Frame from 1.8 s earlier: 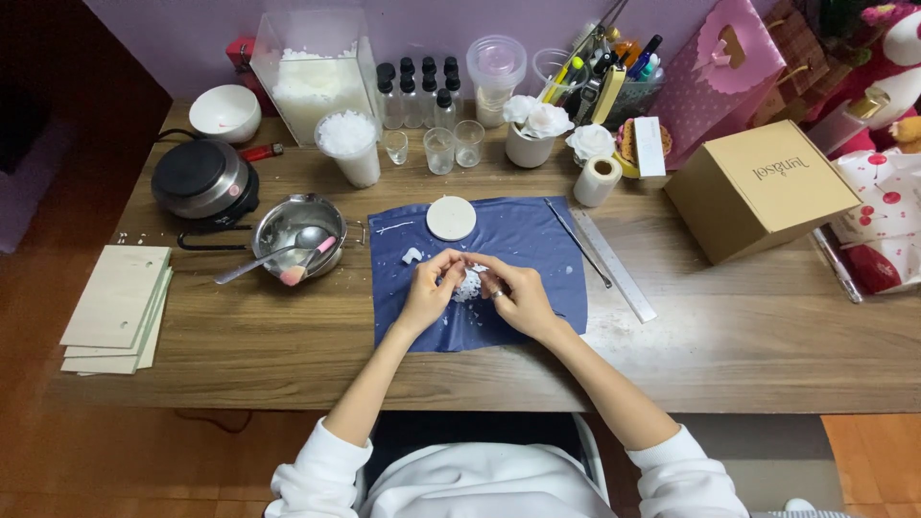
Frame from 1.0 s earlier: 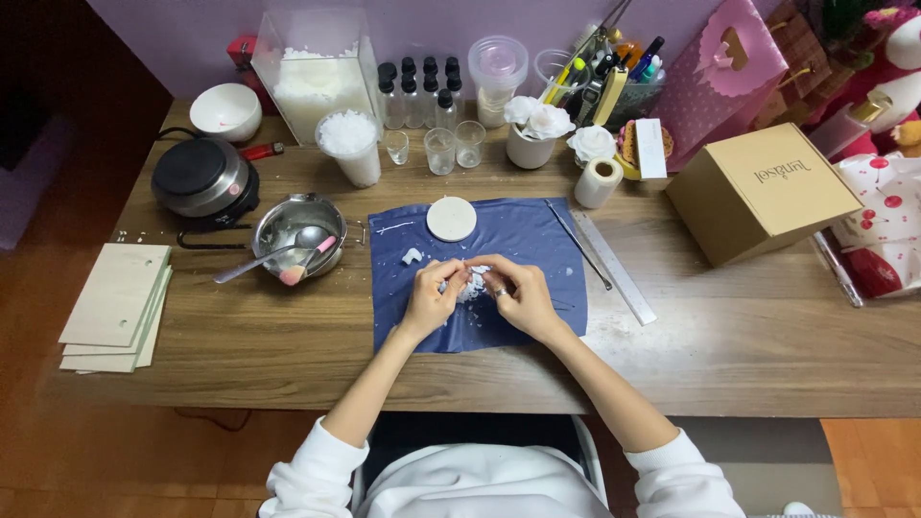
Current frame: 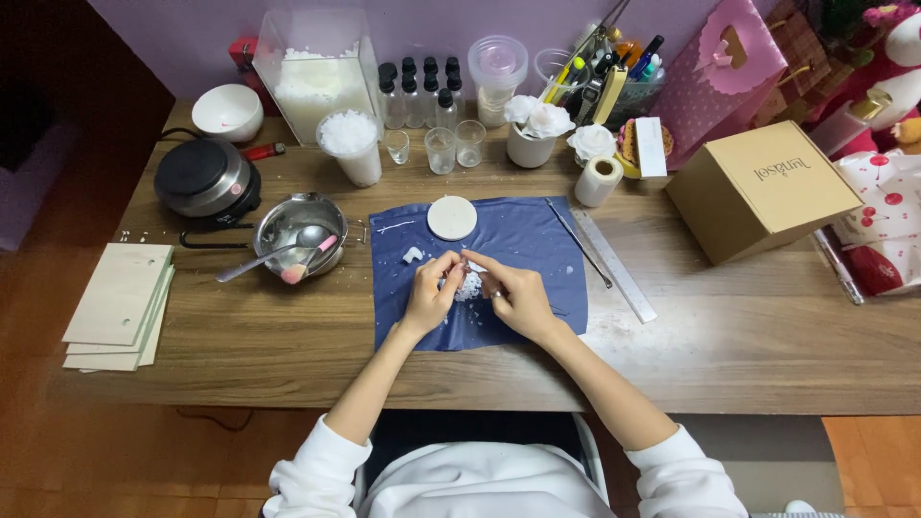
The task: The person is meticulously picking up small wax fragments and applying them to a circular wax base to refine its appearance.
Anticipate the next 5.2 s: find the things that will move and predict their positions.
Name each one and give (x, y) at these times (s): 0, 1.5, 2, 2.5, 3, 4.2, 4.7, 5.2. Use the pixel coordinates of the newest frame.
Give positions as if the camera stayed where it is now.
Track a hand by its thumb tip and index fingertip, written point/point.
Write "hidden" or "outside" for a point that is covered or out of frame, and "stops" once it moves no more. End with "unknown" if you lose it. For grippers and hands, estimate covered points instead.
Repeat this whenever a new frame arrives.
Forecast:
thin metal carving tool: hidden (522, 301) (524, 299) (524, 298) hidden (510, 284) (508, 286) (505, 271)
left hand: (462, 264)/(463, 279) (465, 265)/(473, 285) (466, 267)/(476, 281) (468, 269)/(477, 285) (479, 274)/(471, 279) (473, 262)/(476, 262) (472, 262)/(475, 267) (479, 266)/(476, 245)
right hand: (487, 276)/(468, 255) (485, 276)/(468, 265) (484, 275)/(468, 266) (493, 280)/(469, 265) (491, 285)/(472, 269) (491, 280)/(483, 279) (491, 281)/(481, 283) (486, 266)/(480, 264)

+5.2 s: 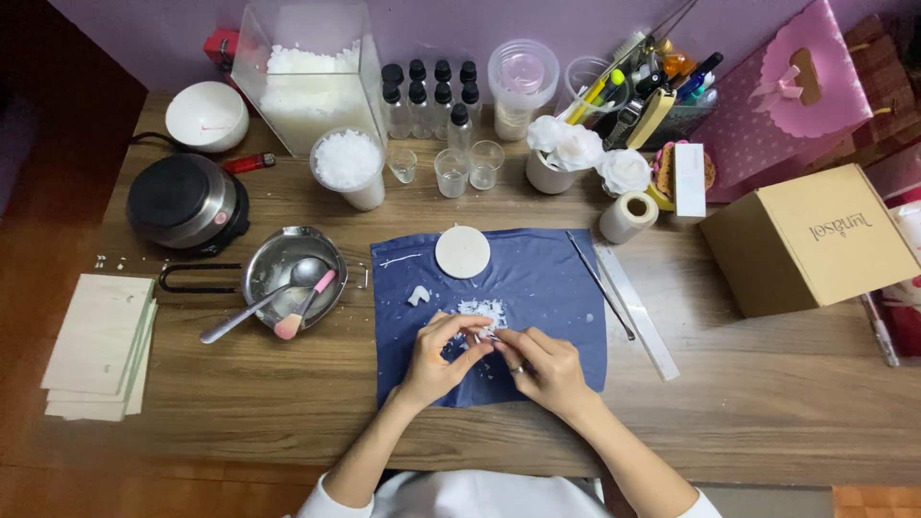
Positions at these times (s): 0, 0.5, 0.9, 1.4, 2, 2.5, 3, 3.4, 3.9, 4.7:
thin metal carving tool: (524, 350) (522, 349) (522, 343) (523, 346) (534, 341) (547, 343) (548, 342) (547, 341) (534, 347) (526, 355)
left hand: (495, 345)/(493, 320) (486, 333)/(487, 329) (480, 327)/(485, 322) (485, 329)/(484, 327) (481, 329)/(483, 328) (479, 334)/(468, 352) (480, 327)/(488, 332) (474, 323)/(481, 326) (475, 326)/(483, 331) (476, 335)/(485, 348)
right hand: (503, 341)/(496, 339) (499, 341)/(495, 338) (502, 334)/(494, 333) (501, 339)/(494, 335) (506, 334)/(500, 330) (505, 337)/(498, 331) (506, 337)/(502, 325) (501, 336)/(500, 333) (501, 343)/(489, 322) (495, 343)/(479, 329)

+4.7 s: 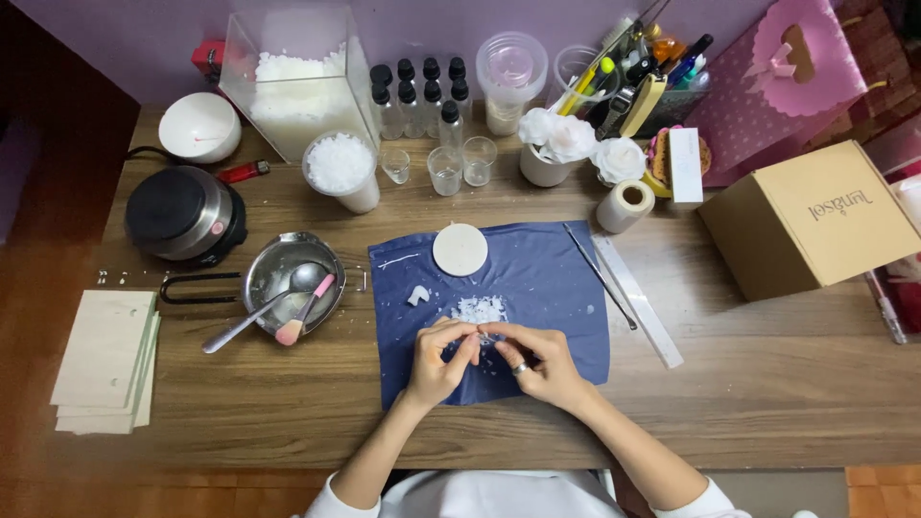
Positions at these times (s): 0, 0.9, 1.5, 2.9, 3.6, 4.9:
white wax chunk: (417, 295) (417, 295) (442, 297) (475, 314) (475, 324) (475, 330)
left hand: (477, 332)/(487, 345) (464, 313)/(461, 312) (433, 301)/(438, 285) (482, 325)/(481, 294) (483, 335)/(484, 318) (494, 331)/(492, 324)
right hand: (495, 339)/(479, 326) (510, 326)/(493, 296) (509, 328)/(490, 300) (508, 328)/(495, 308) (500, 332)/(494, 327) (499, 337)/(489, 327)

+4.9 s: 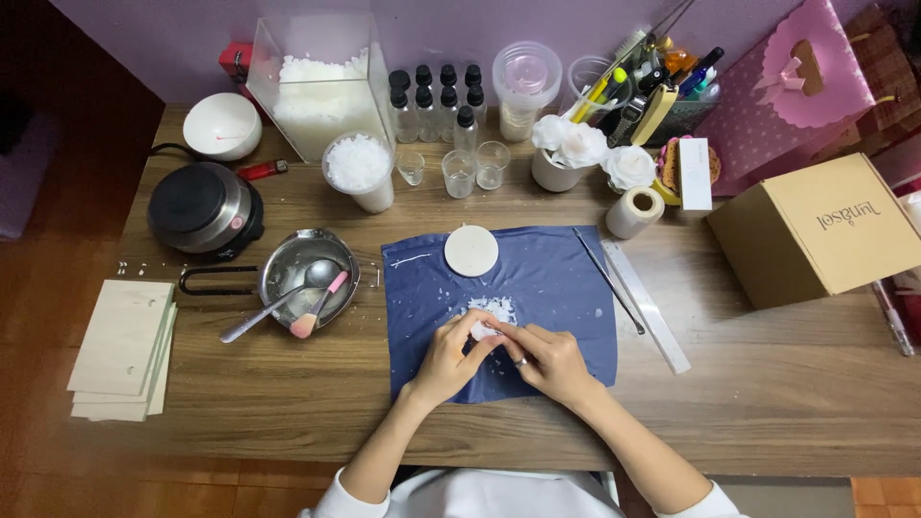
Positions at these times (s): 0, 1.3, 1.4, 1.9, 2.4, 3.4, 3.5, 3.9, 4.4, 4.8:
white wax chunk: (484, 329) (482, 317) (482, 317) (490, 324) (488, 331) (498, 321) (480, 319) (479, 313) (475, 307) (486, 312)
left hand: (502, 332)/(500, 325) (477, 315)/(488, 304) (479, 313)/(490, 308) (487, 316)/(496, 313) (498, 329)/(506, 316) (493, 326)/(494, 324) (483, 318)/(482, 316) (479, 315)/(488, 301) (476, 313)/(475, 286) (483, 316)/(482, 282)
right hand: (506, 338)/(497, 329) (509, 333)/(496, 319) (509, 336)/(494, 320) (509, 332)/(503, 325) (521, 330)/(501, 321) (515, 331)/(509, 331) (521, 328)/(516, 331) (513, 323)/(507, 318) (510, 326)/(501, 320) (510, 326)/(497, 305)

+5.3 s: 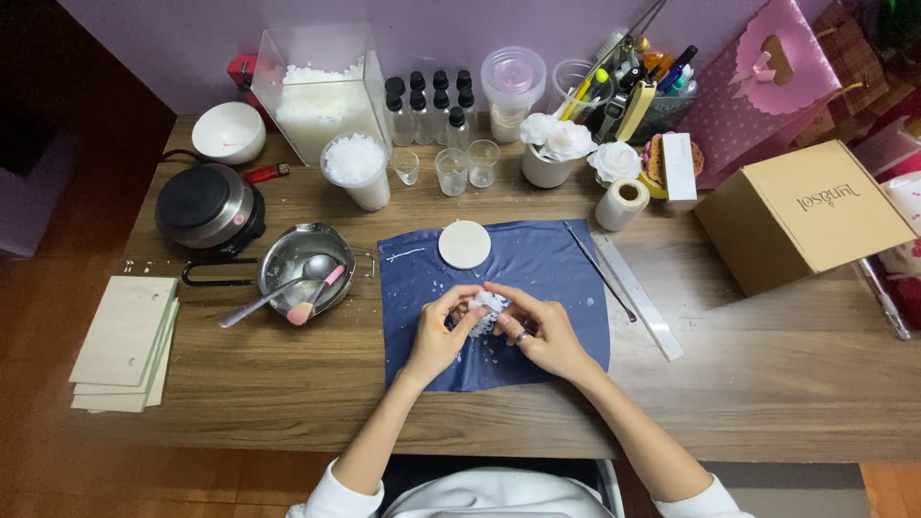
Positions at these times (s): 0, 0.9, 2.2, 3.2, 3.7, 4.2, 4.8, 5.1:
thin metal carving tool: (538, 335) (540, 340) (541, 341) (548, 341) (549, 344) (538, 350) (537, 361) (540, 368)
white wax chunk: (482, 301) (485, 307) (486, 316) stops
left hand: (485, 309)/(487, 293) (489, 317)/(483, 309) (494, 324)/(487, 318) (499, 324)/(493, 318) (501, 321)/(503, 314) (496, 318)/(505, 317) (491, 319)/(499, 329) (491, 321)/(498, 333)
right hand: (501, 317)/(485, 287) (502, 319)/(487, 301) (503, 323)/(494, 319) (517, 332)/(496, 316) (518, 330)/(489, 303) (503, 319)/(486, 304) stops

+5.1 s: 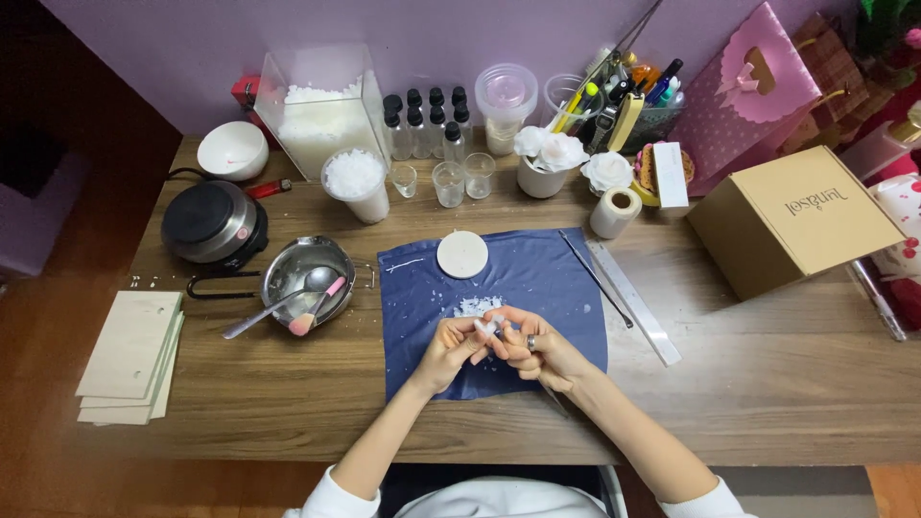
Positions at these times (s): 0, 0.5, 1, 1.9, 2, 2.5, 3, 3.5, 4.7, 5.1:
thin metal carving tool: (538, 374) (534, 342) hidden hidden hidden hidden hidden hidden hidden hidden
white wax chunk: (488, 328) (484, 310) (493, 327) (500, 334) (501, 335) (495, 335) (427, 298) (412, 300) (412, 300) hidden
small white wax chip: hidden hidden hidden hidden hidden (512, 333) (506, 317) (493, 321) (490, 319) hidden
left hand: (489, 329)/(496, 340) (480, 313)/(491, 311) (501, 332)/(501, 339) (498, 338)/(507, 337) (499, 337)/(508, 337) (493, 332)/(511, 330) (430, 304)/(424, 295) (497, 331)/(497, 319) (488, 319)/(484, 321) (469, 295)/(467, 294)
right hand: (506, 325)/(484, 319) (500, 329)/(493, 303) (506, 321)/(505, 324) (504, 314)/(512, 336) (507, 316)/(515, 337) (507, 317)/(512, 340) (504, 312)/(510, 332) (495, 315)/(495, 323) (498, 322)/(487, 310) (517, 299)/(506, 282)

